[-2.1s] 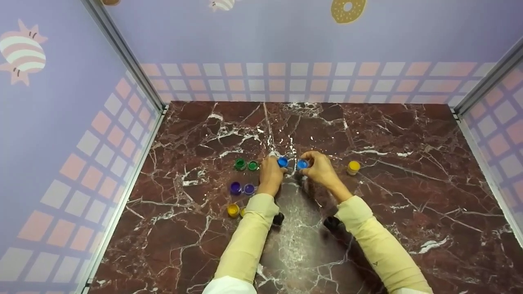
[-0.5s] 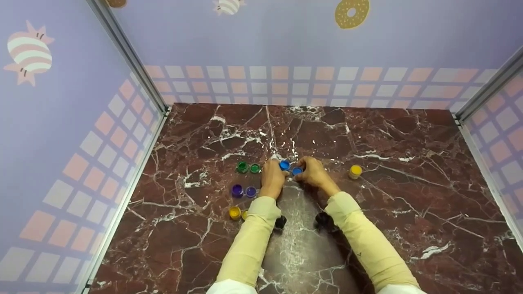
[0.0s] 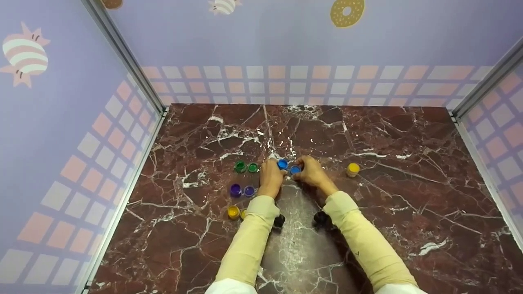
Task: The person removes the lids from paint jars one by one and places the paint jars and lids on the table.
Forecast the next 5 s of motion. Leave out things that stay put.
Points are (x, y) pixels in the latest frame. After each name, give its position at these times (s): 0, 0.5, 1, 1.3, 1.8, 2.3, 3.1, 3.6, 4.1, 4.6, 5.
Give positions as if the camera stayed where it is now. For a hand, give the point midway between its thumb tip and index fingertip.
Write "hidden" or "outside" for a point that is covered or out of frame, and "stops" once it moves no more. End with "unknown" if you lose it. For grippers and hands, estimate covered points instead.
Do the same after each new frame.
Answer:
yellow paint jar: (352, 171) (352, 171) (352, 171) (352, 171) (352, 171) hidden hidden hidden hidden (344, 184) (340, 189)
yellow paint jar lid: (354, 167) (354, 167) (354, 167) (354, 167) (354, 167) hidden hidden hidden hidden (346, 182) (342, 187)
left hand: (280, 166) (279, 165) (280, 165) (280, 165) (279, 165) (279, 165) (280, 165) (279, 165) (277, 166) (278, 175) (285, 184)
right hand: (292, 169) (291, 167) (295, 164) (298, 165) (311, 162) (331, 157) (342, 162) (346, 167) (343, 174) (337, 179) (332, 184)

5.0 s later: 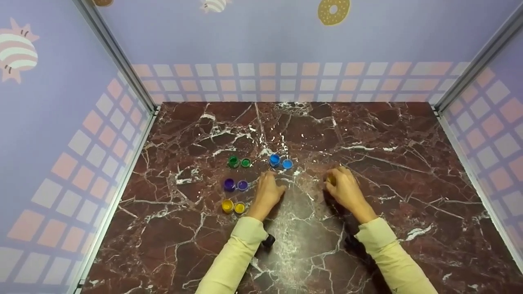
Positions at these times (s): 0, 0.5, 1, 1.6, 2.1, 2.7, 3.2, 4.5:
yellow paint jar: (331, 180) (327, 185) (322, 190) (312, 198) (306, 202) (299, 208) stops
yellow paint jar lid: (333, 178) (328, 184) (323, 189) (315, 197) (308, 201) (302, 207) stops
left hand: (277, 177) (289, 189) (293, 195) (296, 200) (297, 203) (297, 207) stops
right hand: (323, 176) (319, 180) (314, 187) (306, 194) (300, 198) (297, 202) (296, 203) (296, 208)

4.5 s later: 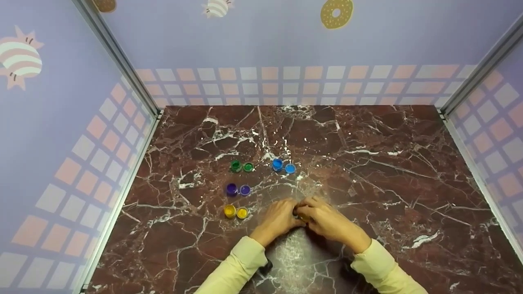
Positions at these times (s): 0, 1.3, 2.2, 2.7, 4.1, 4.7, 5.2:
right hand: (298, 214) (302, 206) (299, 211) (298, 214) (302, 202) (301, 210) (300, 212)

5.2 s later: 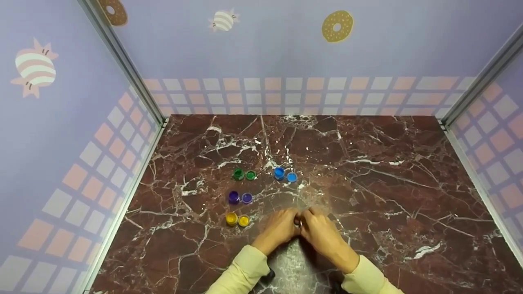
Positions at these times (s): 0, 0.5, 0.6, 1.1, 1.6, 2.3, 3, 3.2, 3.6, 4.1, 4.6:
right hand: (301, 221) (296, 222) (295, 223) (298, 223) (303, 209) (301, 215) (302, 220) (300, 220) (297, 222) (298, 223) (306, 205)

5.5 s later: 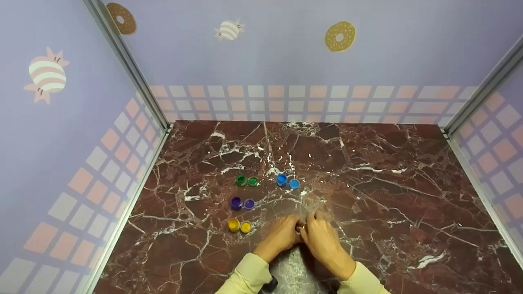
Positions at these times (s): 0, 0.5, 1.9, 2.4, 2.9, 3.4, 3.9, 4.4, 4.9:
yellow paint jar lid: hidden hidden (305, 227) (306, 228) hidden hidden hidden (313, 221) (321, 219)
right hand: (302, 222) (301, 226) (298, 223) (302, 223) (302, 226) (300, 227) (301, 223) (307, 217) (318, 216)

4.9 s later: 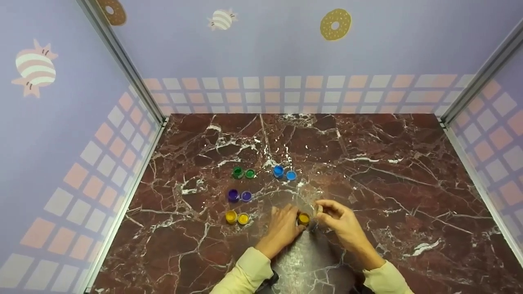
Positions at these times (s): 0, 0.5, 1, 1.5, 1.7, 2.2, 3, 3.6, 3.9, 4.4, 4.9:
yellow paint jar: (302, 220) (293, 208) (279, 197) (275, 193) stops
yellow paint jar lid: (318, 210) (323, 208) (326, 206) (326, 204) (327, 202) (325, 198) (318, 193) (312, 189) (308, 188) (302, 189) (297, 191)
left hand: (299, 217) (290, 206) (277, 194) (272, 191) stops
right hand: (314, 207) (319, 204) (322, 201) (323, 199) (324, 198) (323, 192) (314, 189) (308, 186) (304, 185) (298, 188) (293, 188)

